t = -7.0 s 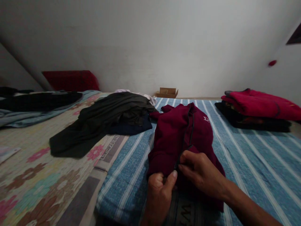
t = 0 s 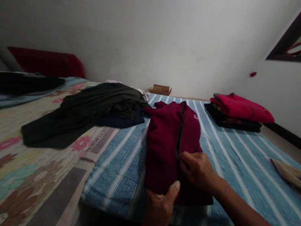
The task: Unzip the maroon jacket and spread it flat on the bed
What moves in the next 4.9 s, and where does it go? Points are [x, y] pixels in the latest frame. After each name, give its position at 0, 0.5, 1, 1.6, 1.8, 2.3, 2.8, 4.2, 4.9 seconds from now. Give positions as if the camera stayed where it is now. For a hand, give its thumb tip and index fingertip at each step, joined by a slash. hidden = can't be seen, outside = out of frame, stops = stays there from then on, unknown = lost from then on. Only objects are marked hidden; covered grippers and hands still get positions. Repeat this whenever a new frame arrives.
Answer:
left hand: [179, 180]/[172, 175] [176, 182]/[169, 182] [172, 168]/[167, 160] [168, 181]/[164, 175] [168, 189]/[168, 194] [174, 175]/[179, 178] [172, 180]/[177, 183] [173, 183]/[178, 183] [174, 183]/[182, 173]
right hand: [182, 160]/[185, 167] [181, 158]/[183, 164] [188, 154]/[187, 159] [182, 163]/[182, 167] [180, 164]/[181, 168] [179, 166]/[179, 170] [177, 168]/[177, 173] [179, 162]/[180, 167] [178, 166]/[180, 170]

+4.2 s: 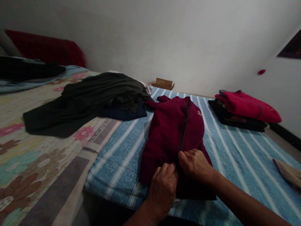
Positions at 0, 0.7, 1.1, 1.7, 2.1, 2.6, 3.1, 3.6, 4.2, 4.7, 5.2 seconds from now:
left hand: [174, 176]/[179, 177] [176, 177]/[183, 168] [175, 176]/[181, 172] [176, 176]/[180, 175] [174, 176]/[180, 173] [174, 176]/[180, 171] [173, 176]/[180, 171] [180, 163]/[183, 154] [177, 165]/[181, 157] [176, 171]/[181, 170] [176, 177]/[183, 173]
right hand: [181, 157]/[182, 162] [179, 161]/[181, 164] [182, 155]/[182, 159] [181, 158]/[183, 162] [182, 156]/[183, 160] [183, 153]/[184, 156] [185, 150]/[186, 153] [184, 151]/[186, 154] [182, 152]/[183, 154] [182, 158]/[183, 161] [184, 158]/[184, 161]

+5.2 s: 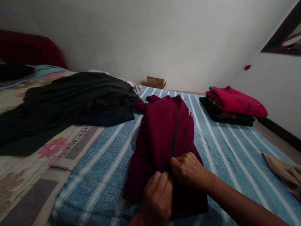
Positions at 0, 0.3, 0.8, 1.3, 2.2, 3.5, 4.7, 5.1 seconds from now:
left hand: [166, 191]/[174, 183] [167, 189]/[174, 184] [167, 190]/[175, 190] [167, 191]/[175, 186] [170, 187]/[175, 190] [175, 175]/[174, 174] [166, 174]/[170, 175] [167, 177]/[171, 176]
right hand: [175, 166]/[175, 169] [177, 167]/[178, 169] [175, 165]/[176, 168] [176, 162]/[176, 164] [176, 165]/[176, 167] [178, 159]/[179, 161] [174, 163]/[175, 165] [177, 147]/[177, 148]

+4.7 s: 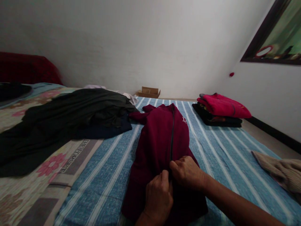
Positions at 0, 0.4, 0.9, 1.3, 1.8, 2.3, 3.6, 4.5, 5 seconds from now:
left hand: [166, 180]/[170, 181] [167, 184]/[171, 182] [166, 183]/[171, 182] [168, 182]/[168, 175] [150, 153]/[144, 150] [137, 135]/[135, 142] [127, 146]/[123, 153] [168, 163]/[172, 155] [171, 173]/[171, 161]
right hand: [173, 169]/[174, 171] [175, 153]/[175, 154] [174, 147]/[175, 148] [177, 145]/[176, 148] [189, 142]/[192, 149] [201, 152]/[200, 153] [208, 145]/[207, 150] [173, 146]/[172, 146] [171, 154]/[171, 155]

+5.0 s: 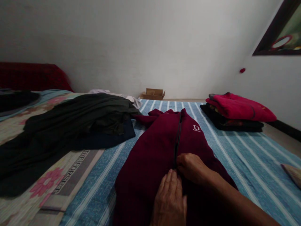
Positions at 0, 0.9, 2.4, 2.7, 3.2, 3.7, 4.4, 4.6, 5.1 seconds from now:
left hand: [182, 194]/[182, 177] [185, 197]/[182, 178] [178, 197]/[182, 180] [177, 197]/[182, 181] [177, 198]/[182, 182] [175, 198]/[178, 177] [174, 196]/[179, 179] [174, 196]/[179, 179] [176, 186]/[172, 179]

